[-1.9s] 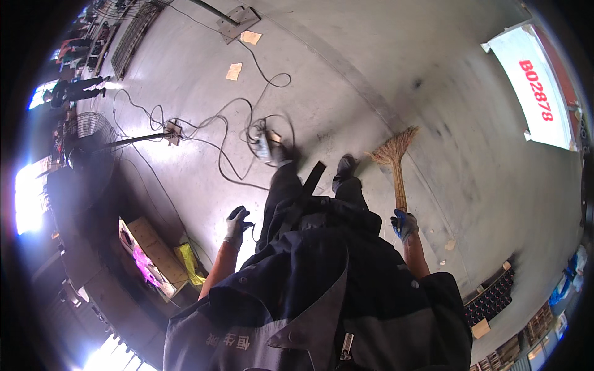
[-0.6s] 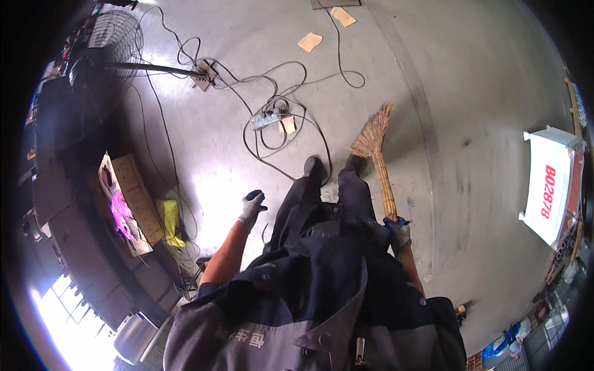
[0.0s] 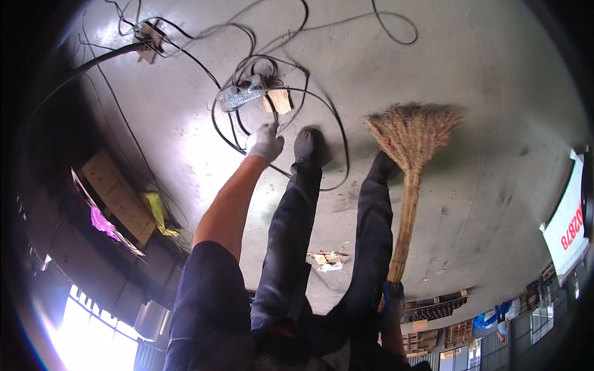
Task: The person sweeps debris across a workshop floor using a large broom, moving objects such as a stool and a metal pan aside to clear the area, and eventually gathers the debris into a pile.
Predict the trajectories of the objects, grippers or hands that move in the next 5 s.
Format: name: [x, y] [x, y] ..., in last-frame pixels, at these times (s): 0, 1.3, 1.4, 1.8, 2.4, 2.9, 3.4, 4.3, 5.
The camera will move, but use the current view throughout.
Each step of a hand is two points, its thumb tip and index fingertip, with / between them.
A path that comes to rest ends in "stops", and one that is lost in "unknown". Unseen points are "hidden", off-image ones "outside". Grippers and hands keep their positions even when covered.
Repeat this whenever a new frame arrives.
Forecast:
straw broom: [412, 176] [427, 185] [427, 185] [428, 188] [430, 185] [455, 143] [483, 159] [444, 151] outside
small cardboard scrap: [278, 100] [286, 117] [288, 119] [281, 126] [355, 188] [421, 217] stops
thin black fan power cord: [379, 16] [379, 16] [379, 16] [379, 16] [379, 16] [379, 16] [379, 16] [372, 18] [147, 31]
left hand: [279, 137]/[276, 125] [291, 127]/[288, 109] [289, 122]/[286, 104] [281, 122]/[280, 114] [356, 184]/[352, 179] [291, 205]/[286, 190] [290, 147]/[285, 139] [369, 17]/[376, 11] [150, 45]/[150, 38]
right hand: [388, 285]/[388, 284] [382, 285]/[389, 282] [382, 284]/[389, 281] [381, 288]/[389, 286] [377, 300]/[381, 296] [392, 270]/[389, 265] [416, 280]/[410, 280] [404, 255]/[401, 249] [419, 100]/[421, 98]

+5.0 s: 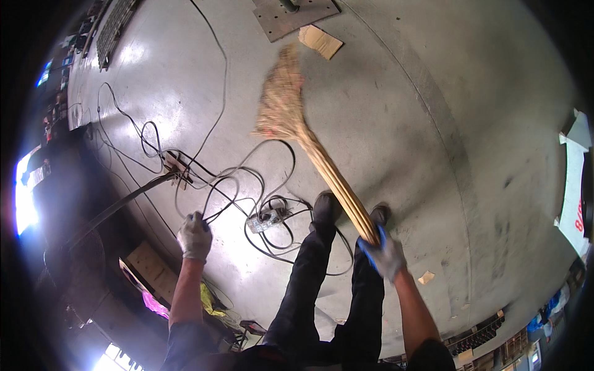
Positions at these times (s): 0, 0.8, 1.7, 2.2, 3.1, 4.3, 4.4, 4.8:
straw broom: [307, 141] [432, 265] [442, 202] [459, 275] [491, 149] hidden hidden hidden
oblong cardboard scrap: [320, 42] [486, 260] [490, 287] stops
thin black fan power cord: [200, 220] [187, 241] [212, 254] [266, 209] [269, 84] stops
left hand: [203, 222]/[200, 217] [191, 245]/[190, 240] [225, 264]/[219, 253] [256, 271]/[247, 252] [233, 200]/[229, 193] outside outside outside
right hand: [365, 241]/[373, 229] [404, 334]/[406, 329] [425, 270]/[422, 269] [427, 326]/[427, 320] [478, 202]/[484, 196] unknown

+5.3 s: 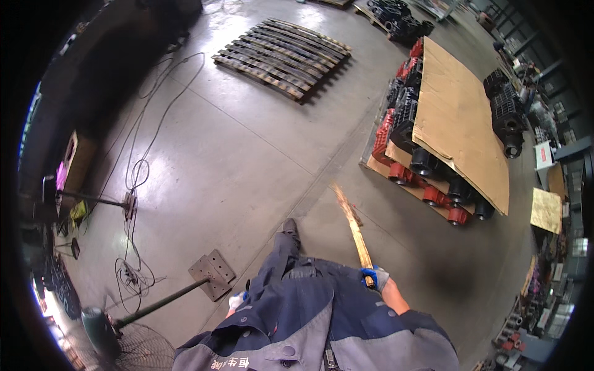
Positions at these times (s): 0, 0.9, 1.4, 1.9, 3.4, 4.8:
straw broom: [355, 228] [374, 87] [308, 142] [309, 109] [208, 68] [162, 188]
left hand: [247, 295]/[246, 295] [257, 230]/[256, 232] [277, 194]/[274, 199] [280, 217]/[279, 222] [222, 173]/[224, 178] [256, 156]/[257, 161]
right hand: [362, 268]/[362, 269] [372, 106]/[376, 106] [338, 160]/[335, 157] [317, 134]/[320, 129] [217, 76]/[220, 74] [171, 154]/[171, 158]

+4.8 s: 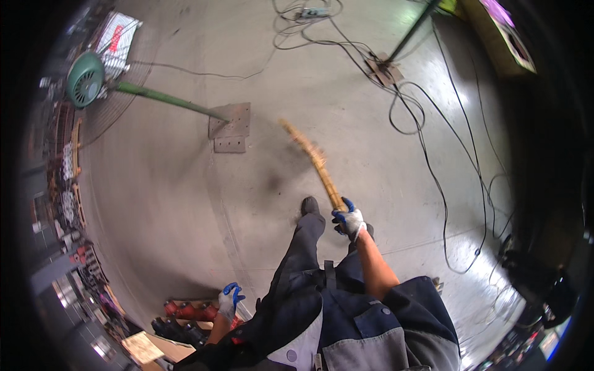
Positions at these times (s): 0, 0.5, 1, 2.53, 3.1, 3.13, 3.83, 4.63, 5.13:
straw broom: [317, 162] [341, 105] [259, 177] [263, 267] [169, 148] [169, 153] [223, 282] [160, 196] [141, 139]
left hand: [237, 288]/[236, 284] [267, 322]/[266, 320] [296, 316]/[294, 312] [347, 317]/[353, 314] [331, 299]/[335, 298] [330, 298]/[334, 296] [294, 316]/[300, 314] [245, 310]/[253, 308] [236, 294]/[241, 292]
right hand: [334, 213]/[343, 199] [329, 137]/[335, 136] [292, 202]/[293, 196] [267, 232]/[266, 226] [195, 144]/[196, 132] [197, 148]/[198, 138] [216, 261]/[215, 257] [171, 180]/[173, 172] [149, 141]/[151, 134]

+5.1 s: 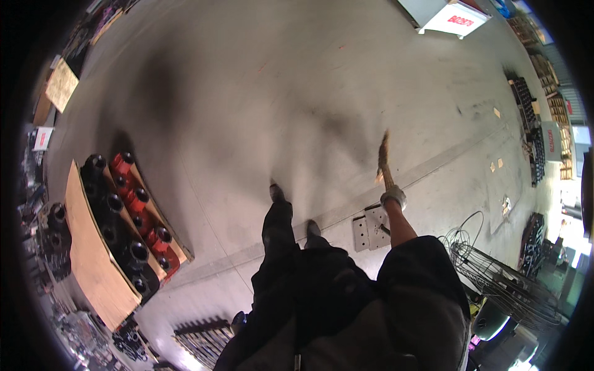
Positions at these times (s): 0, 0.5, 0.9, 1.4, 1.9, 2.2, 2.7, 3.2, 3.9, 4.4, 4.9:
straw broom: [384, 163] [284, 145] [349, 118] [368, 73] [251, 66] [313, 44] [419, 62] [394, 26] [385, 8] [409, 20] [435, 47]
left hand: [240, 311]/[240, 308] [205, 229]/[206, 228] [232, 219]/[229, 220] [245, 184]/[242, 186] [208, 130]/[208, 137] [197, 144]/[197, 151] [251, 72]/[248, 77] [287, 36]/[281, 42] outside outside outside
right hand: [386, 192]/[392, 190] [326, 170]/[328, 166] [381, 151]/[382, 152] [384, 111]/[388, 114] [282, 70]/[282, 72] [344, 62]/[347, 65] [413, 82]/[416, 88] [395, 46]/[393, 52] [390, 26]/[390, 28] [396, 22]/[396, 26] [441, 60]/[442, 64]

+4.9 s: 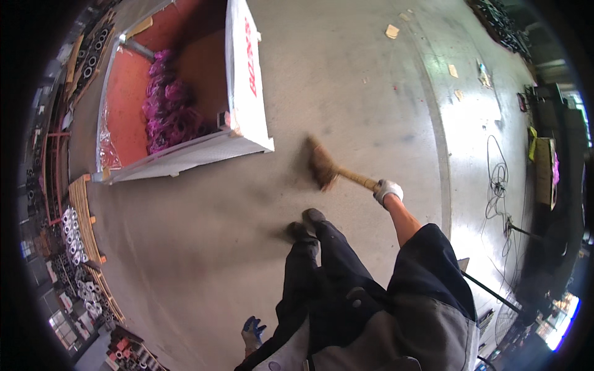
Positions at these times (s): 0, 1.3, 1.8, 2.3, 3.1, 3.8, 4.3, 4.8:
straw broom: [334, 170] [437, 109] [379, 247] [425, 139] [416, 190] [428, 261] [479, 170] [487, 185]
left hand: [254, 321]/[253, 317] [254, 181]/[253, 170] [284, 64]/[283, 67] [308, 36]/[307, 40] [446, 107]/[442, 107] [440, 63]/[434, 63] [458, 83]/[452, 82] [455, 72]/[450, 72]
right hand: [375, 194]/[377, 187] [432, 160]/[439, 165] [357, 232]/[356, 233] [401, 133]/[400, 137] [406, 150]/[403, 152] [423, 240]/[424, 241] [463, 172]/[463, 177] [480, 172]/[478, 174]

